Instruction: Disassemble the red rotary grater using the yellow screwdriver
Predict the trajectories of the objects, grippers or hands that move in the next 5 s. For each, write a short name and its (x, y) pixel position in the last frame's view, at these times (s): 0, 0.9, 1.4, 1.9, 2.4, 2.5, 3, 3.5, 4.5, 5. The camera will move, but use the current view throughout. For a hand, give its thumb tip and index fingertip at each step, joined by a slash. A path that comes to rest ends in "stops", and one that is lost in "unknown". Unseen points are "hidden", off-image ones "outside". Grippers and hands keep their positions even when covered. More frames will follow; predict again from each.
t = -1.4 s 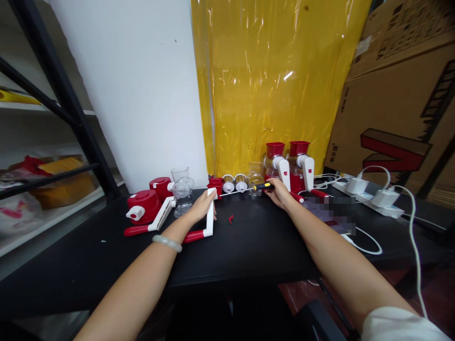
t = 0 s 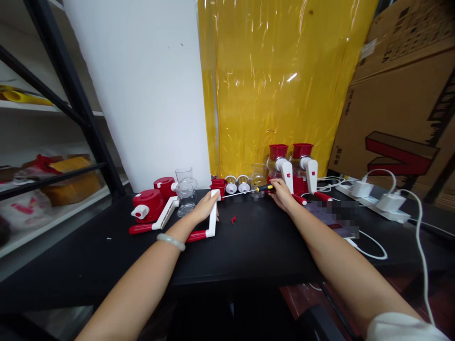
right hand: (270, 181)/(272, 181) (271, 182)/(269, 181) (270, 181)/(270, 182) (271, 180)/(270, 183) (272, 178)/(269, 185) (271, 179)/(269, 183) (277, 176)/(270, 185) (275, 176)/(271, 186) (270, 179)/(270, 186) (271, 180)/(271, 186)

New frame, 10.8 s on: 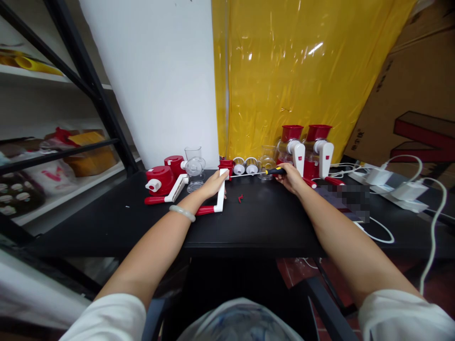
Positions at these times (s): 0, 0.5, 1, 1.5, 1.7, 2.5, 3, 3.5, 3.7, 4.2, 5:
left hand: (231, 170)/(229, 174) (229, 169)/(228, 173) (229, 168)/(227, 173) (234, 182)/(229, 175) (229, 184)/(228, 175) stops

